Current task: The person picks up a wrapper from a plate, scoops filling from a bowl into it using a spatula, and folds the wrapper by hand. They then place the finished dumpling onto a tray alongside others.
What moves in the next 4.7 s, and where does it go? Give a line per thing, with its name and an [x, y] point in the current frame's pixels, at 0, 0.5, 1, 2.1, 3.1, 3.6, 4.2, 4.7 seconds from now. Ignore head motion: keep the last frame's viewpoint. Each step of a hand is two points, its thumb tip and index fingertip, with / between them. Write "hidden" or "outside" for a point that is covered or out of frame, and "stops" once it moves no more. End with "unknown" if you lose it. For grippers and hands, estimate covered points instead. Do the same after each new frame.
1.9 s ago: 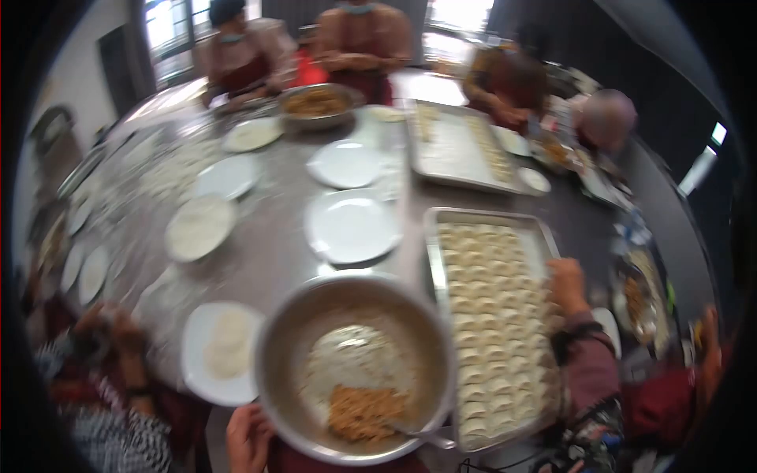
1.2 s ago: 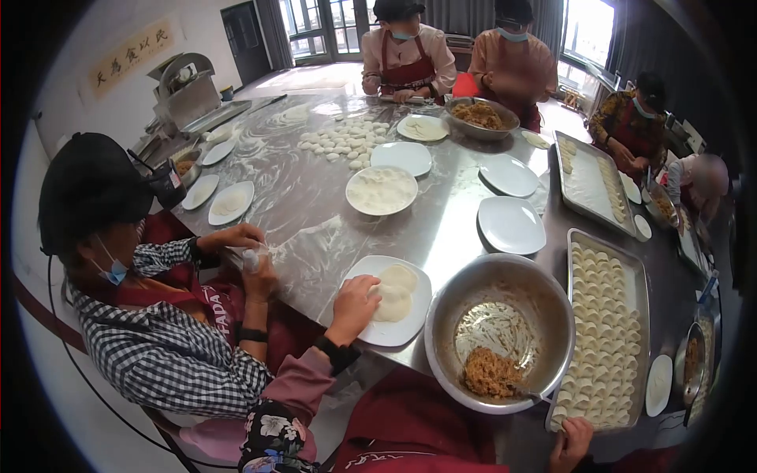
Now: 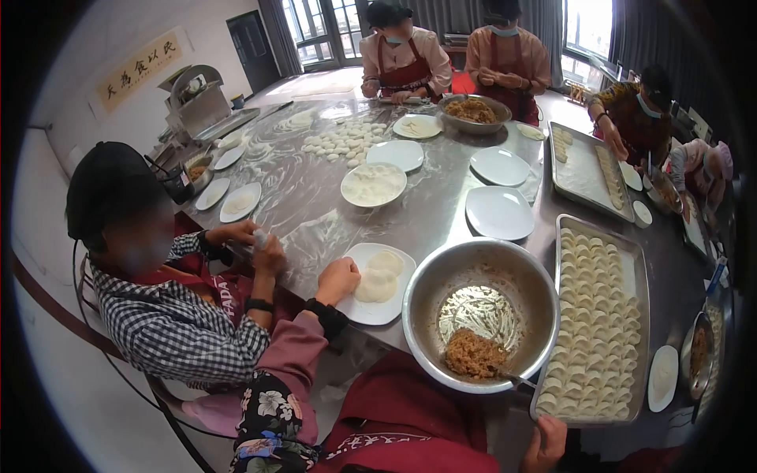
round dumpling wrapper: [375, 286] [377, 286] [360, 281] [349, 273] [363, 308] [359, 317] stops
flat metal spatula: [516, 378] [516, 378] [516, 378] [516, 378] [509, 356] [522, 357] [501, 377] [513, 379]
left hand: [357, 278]/[355, 276] [369, 281]/[365, 273] [350, 274]/[354, 272] [313, 266]/[354, 256] [349, 301]/[364, 296] [341, 311]/[360, 304] stops
right hand: [538, 428]/[541, 418] [529, 425]/[532, 414] [519, 415]/[518, 405] [508, 411]/[507, 400] [511, 363]/[515, 360] [532, 368]/[534, 360] [505, 383]/[506, 377] [536, 382]/[531, 379]

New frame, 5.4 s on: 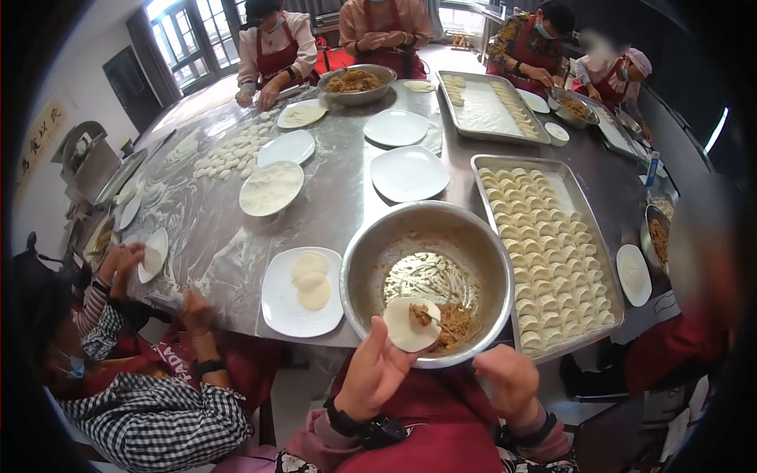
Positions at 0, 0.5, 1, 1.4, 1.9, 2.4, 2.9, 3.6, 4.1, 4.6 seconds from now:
round dumpling wrapper: [412, 323] [394, 323] [328, 333] [327, 336] [331, 338] [349, 334] [369, 329] [402, 325] [392, 326] [398, 334]
flat metal spatula: [452, 338] [420, 353] [477, 325] [498, 313] [491, 323] [487, 328] [517, 312] [419, 348] [447, 328] [445, 344]
left hand: [370, 314]/[410, 301] [348, 316]/[396, 304] [291, 334]/[318, 316] [292, 337]/[317, 321] [296, 339]/[322, 323] unknown
right hand: [489, 365]/[485, 349] [452, 399]/[441, 386] [486, 329]/[483, 324] [513, 319]/[511, 311] [511, 324]/[505, 319] [506, 322]/[500, 322] [537, 302]/[528, 304] [444, 394]/[435, 386] [501, 322]/[489, 316] [497, 337]/[487, 332]

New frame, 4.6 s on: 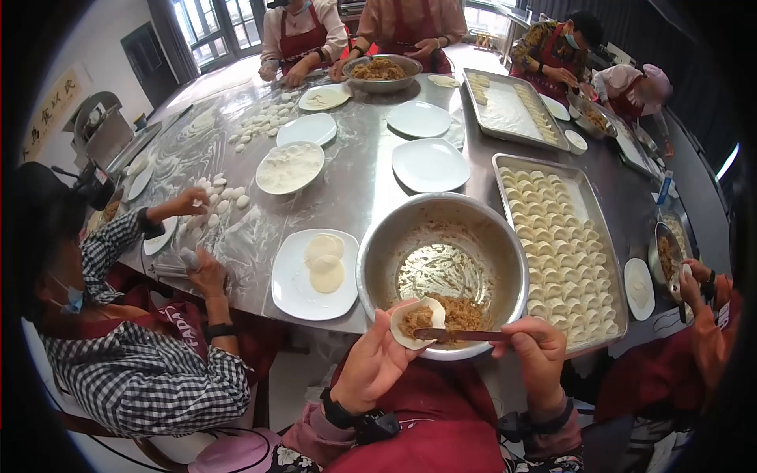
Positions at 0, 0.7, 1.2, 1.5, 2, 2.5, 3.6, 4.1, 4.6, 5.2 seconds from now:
round dumpling wrapper: [418, 323] [412, 324] [412, 323] [413, 324] [414, 325] [365, 317] [443, 363] [442, 354] stops
flat metal spatula: [465, 336] [459, 325] [457, 332] [464, 320] [483, 324] [500, 327] [520, 336] stops
left hand: [378, 307]/[418, 300] [376, 310]/[416, 302] [366, 312]/[412, 300] [368, 313]/[413, 302] [367, 315]/[410, 303] [316, 311]/[356, 297] [452, 376]/[456, 345] [438, 368]/[444, 336] [440, 366]/[442, 335] [445, 370]/[446, 342]
right hand: [516, 332]/[506, 326] [509, 327]/[498, 320] [509, 326]/[500, 319] [515, 312]/[504, 309] [529, 327]/[520, 319] [507, 340]/[504, 331] [454, 361]/[460, 355] [470, 354]/[473, 343] [458, 360]/[469, 346] [460, 359]/[467, 345]

